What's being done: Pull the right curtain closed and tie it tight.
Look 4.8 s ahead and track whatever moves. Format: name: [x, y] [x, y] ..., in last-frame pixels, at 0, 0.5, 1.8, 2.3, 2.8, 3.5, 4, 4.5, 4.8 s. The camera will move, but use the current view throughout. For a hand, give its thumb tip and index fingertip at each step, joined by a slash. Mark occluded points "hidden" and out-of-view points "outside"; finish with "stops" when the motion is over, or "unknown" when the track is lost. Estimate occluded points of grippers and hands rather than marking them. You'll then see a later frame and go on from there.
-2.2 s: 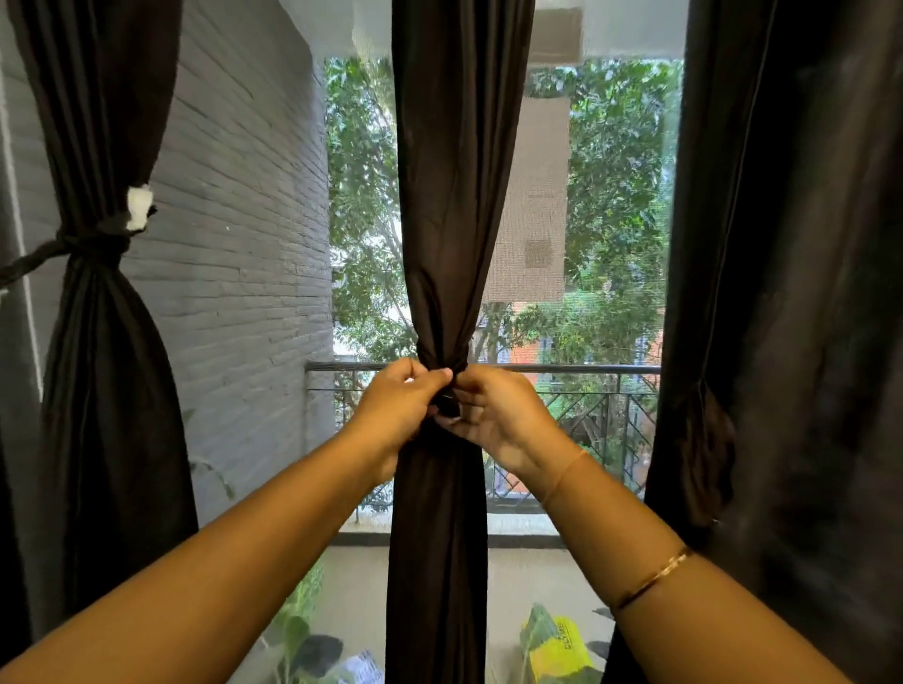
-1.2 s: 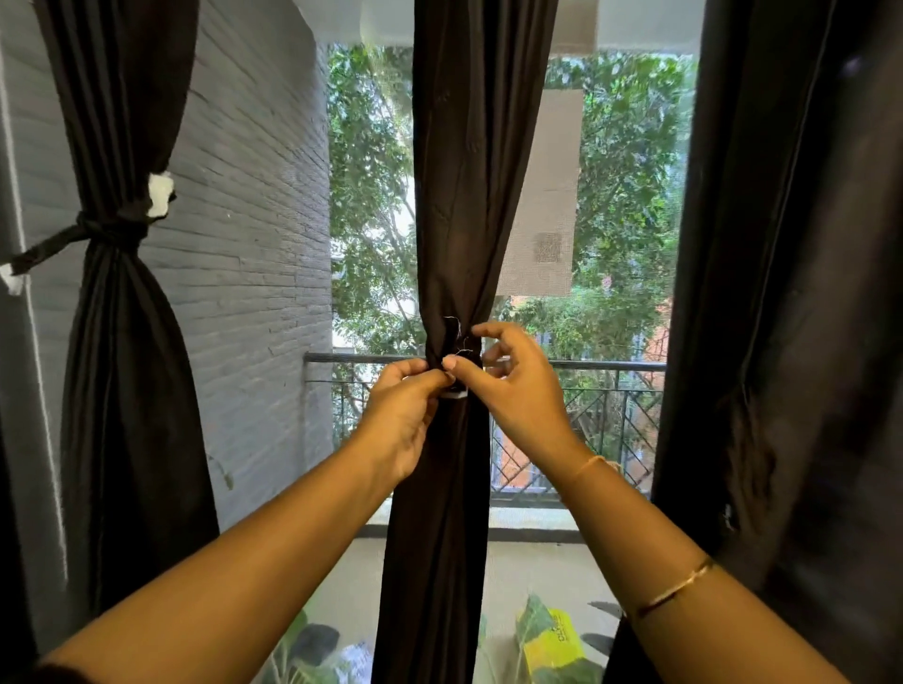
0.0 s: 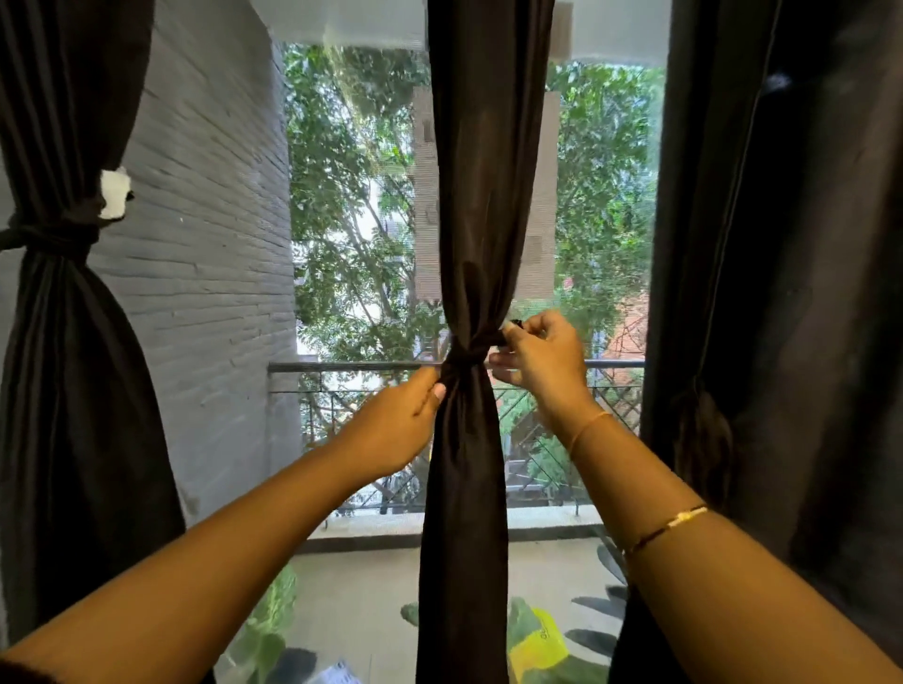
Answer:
dark brown curtain: [474, 322] [478, 283] stops
dark brown curtain: [783, 338] [783, 338] outside outside outside outside outside outside outside
left hand: [447, 385]/[451, 395] [554, 400]/[569, 365] [695, 350]/[721, 261] [723, 353]/[713, 348] [745, 342]/[737, 343] [833, 282]/[827, 212] [684, 239]/[694, 146] [705, 247]/[708, 221] [797, 265]/[793, 249]
right hand: [508, 327]/[528, 335] [581, 302]/[582, 309] [737, 357]/[749, 300] [707, 388]/[713, 321] [791, 386]/[764, 379] outside [720, 207]/[721, 118] [777, 244]/[811, 164] [822, 276]/[837, 194]

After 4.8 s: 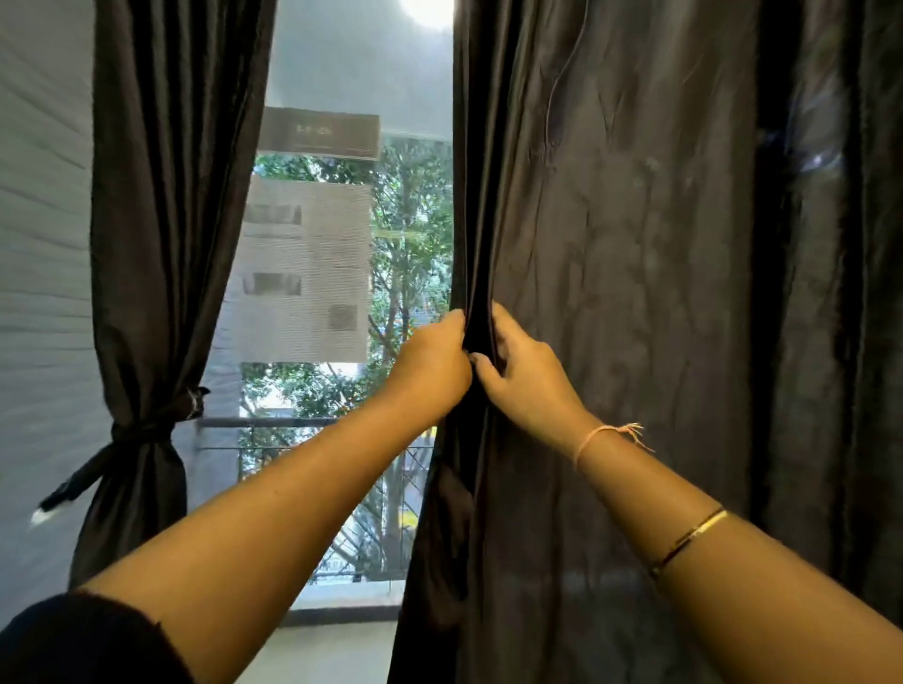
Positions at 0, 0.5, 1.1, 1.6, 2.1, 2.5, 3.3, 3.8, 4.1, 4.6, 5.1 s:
dark brown curtain: [607, 353] [622, 361] [628, 354] [636, 340] [594, 297] [585, 312] [596, 345] [599, 344] [604, 319] [569, 268] [506, 225]
left hand: [460, 343]/[468, 328] [513, 376]/[526, 361] [505, 358]/[502, 368] [511, 358]/[489, 278] [448, 357]/[436, 284] [466, 359]/[463, 294] [553, 389]/[540, 344] [535, 377]/[526, 391] [531, 374]/[517, 380] [542, 366]/[526, 317] [470, 348]/[469, 347]
right hand: [473, 354]/[481, 284] [504, 407]/[508, 323] [618, 336]/[612, 298] [658, 348]/[679, 298] [475, 337]/[463, 279] [514, 338]/[514, 291] [543, 429]/[546, 423] [636, 356]/[645, 323] [666, 304]/[746, 293] [591, 305]/[615, 317] [424, 261]/[454, 278]

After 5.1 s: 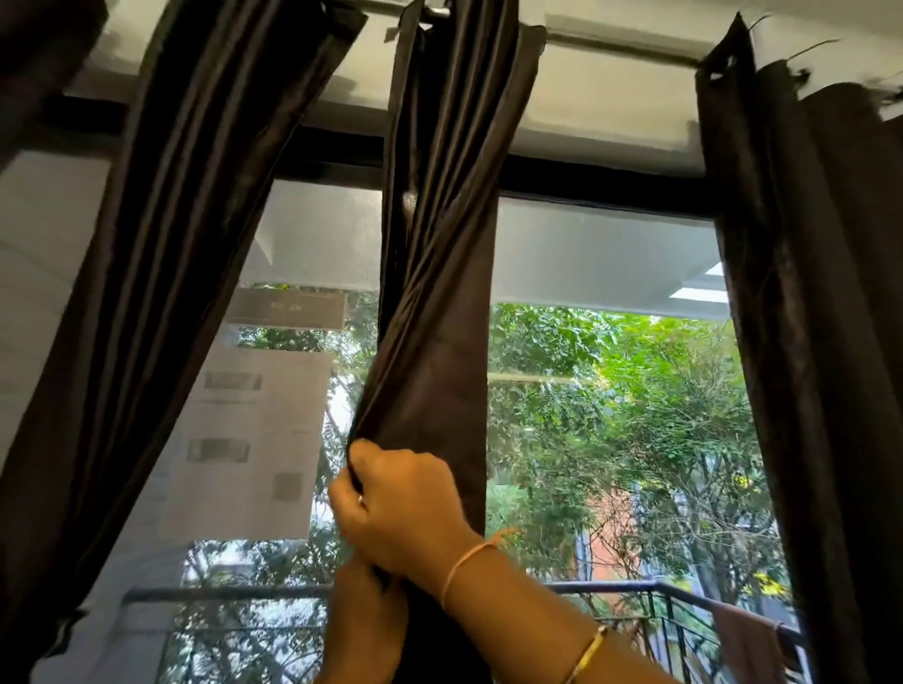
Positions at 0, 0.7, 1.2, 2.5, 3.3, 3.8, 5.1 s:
dark brown curtain: [430, 416] [542, 449] [559, 512] [503, 582] [491, 593] [481, 603] [468, 593]
left hand: [398, 544]/[400, 538] [566, 539]/[585, 466] [542, 584]/[537, 528] outside [484, 682]/[515, 682] [480, 652]/[473, 671] [459, 637]/[476, 620]
right hand: [336, 465]/[365, 482] [570, 475]/[564, 502] [601, 510]/[614, 525] [512, 674]/[492, 664] [506, 675]/[487, 678] [539, 655]/[520, 640] [465, 667]/[453, 668]

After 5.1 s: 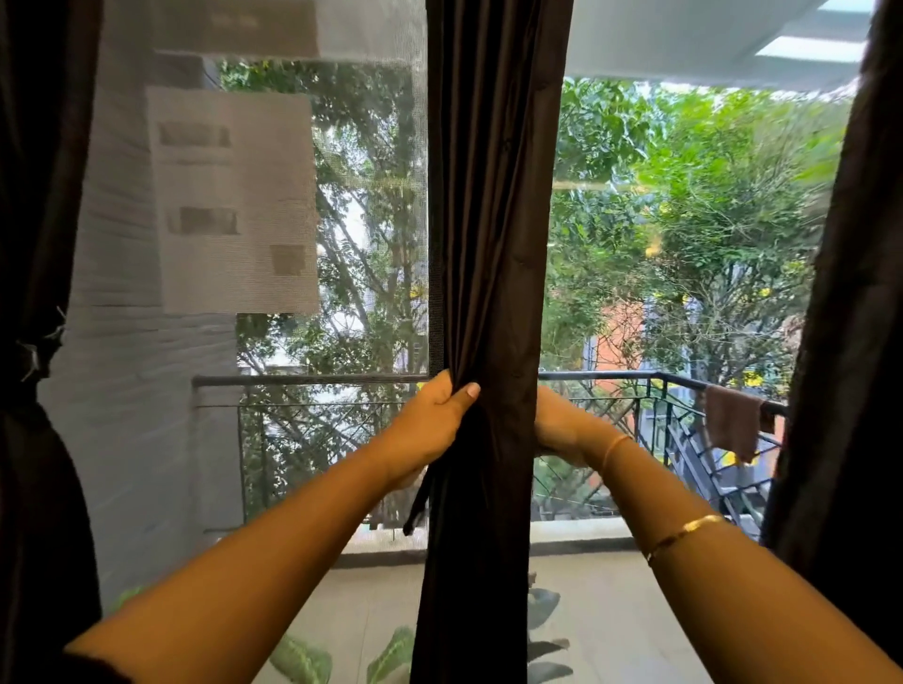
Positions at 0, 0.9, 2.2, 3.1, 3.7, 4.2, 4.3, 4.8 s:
dark brown curtain: [487, 346] [474, 348] [487, 363] [489, 367] [482, 359] [472, 374] stops
dark fabric curtain tie: [420, 496] [523, 383] [484, 435] [502, 440] [496, 415] [473, 445] stops
left hand: [477, 382]/[495, 370] [460, 375]/[478, 366] [476, 396]/[500, 408] [495, 412]/[539, 417] [487, 392]/[480, 423] [476, 412]/[474, 430] [480, 415]/[474, 429] [489, 430]/[470, 432]
right hand: [483, 409]/[471, 409] [538, 361]/[529, 383] [496, 416]/[483, 414] [479, 444]/[487, 415] [505, 402]/[501, 406] [475, 445]/[490, 445] [478, 447]/[488, 449] [463, 426]/[472, 402]

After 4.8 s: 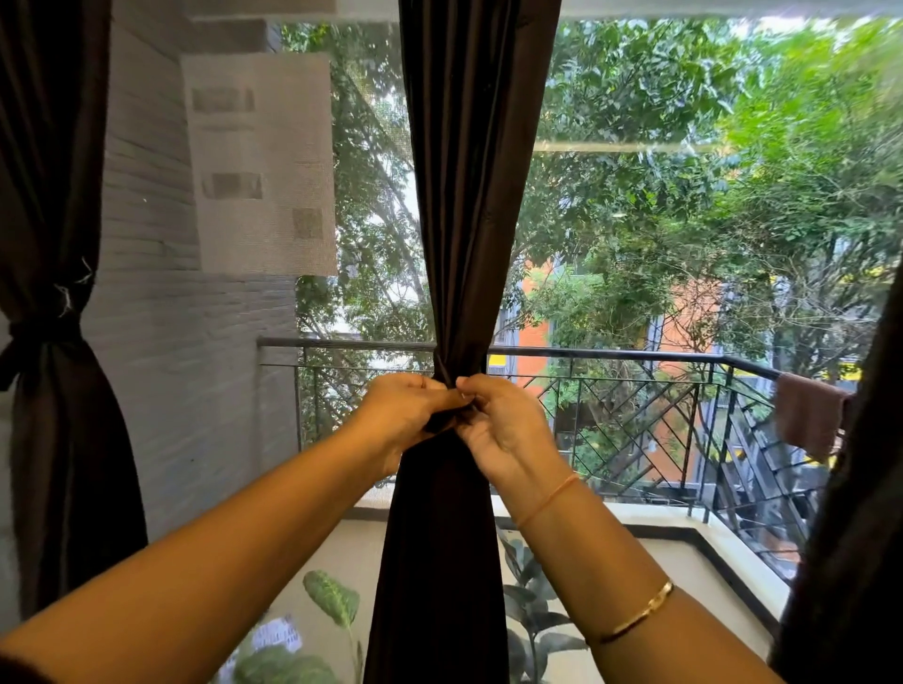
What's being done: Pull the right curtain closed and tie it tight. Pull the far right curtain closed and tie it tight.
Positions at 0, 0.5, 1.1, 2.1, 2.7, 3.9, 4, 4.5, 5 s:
dark brown curtain: [463, 338] [481, 343] [472, 340] [473, 337] outside stops
dark curtain with white top: [864, 494] [864, 494] [864, 494] [864, 494] [864, 494] outside outside outside outside
dark fabric curtain tie: [454, 409] [481, 404] [472, 383] [475, 377] [528, 368] hidden hidden hidden hidden
left hand: [473, 395]/[451, 396] [477, 419]/[462, 401] [471, 409]/[458, 396] [445, 418]/[437, 409] [580, 419]/[562, 413] outside outside [835, 140]/[844, 46] [564, 157]/[563, 55]
right hand: [450, 390]/[466, 368] [498, 378]/[496, 374] [466, 383]/[489, 377] [533, 357]/[546, 368] [603, 378]/[622, 383] outside outside outside [669, 123]/[684, 2]

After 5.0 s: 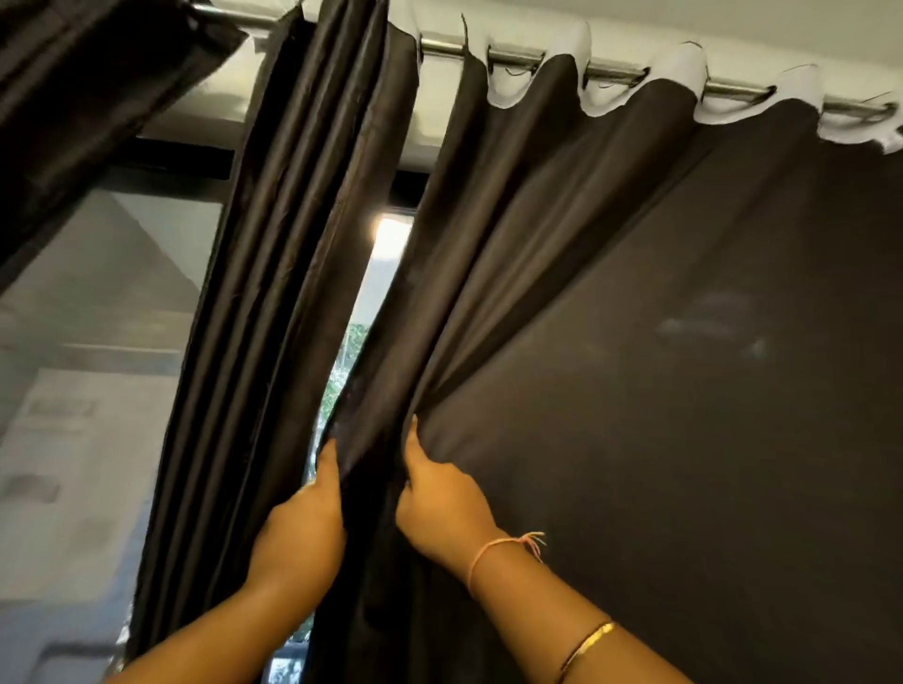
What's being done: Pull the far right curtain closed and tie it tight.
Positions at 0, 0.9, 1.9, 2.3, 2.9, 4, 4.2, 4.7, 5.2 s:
dark curtain with white top: [621, 395] [730, 472] [812, 467] [842, 445] [815, 422] [727, 449] [734, 471] [769, 573] [767, 678]
left hand: [331, 502]/[328, 426] [511, 522]/[486, 438] [530, 518]/[531, 504] [595, 507]/[593, 506] [565, 498]/[553, 431] [528, 516]/[520, 472] [513, 554]/[520, 543] [512, 608]/[502, 634] outside
right hand: [404, 486]/[408, 404] [546, 523]/[555, 462] [630, 480]/[618, 444] [718, 445]/[817, 369] [686, 417]/[679, 365] [529, 506]/[511, 473] [538, 544]/[524, 522] [535, 660]/[543, 669] outside

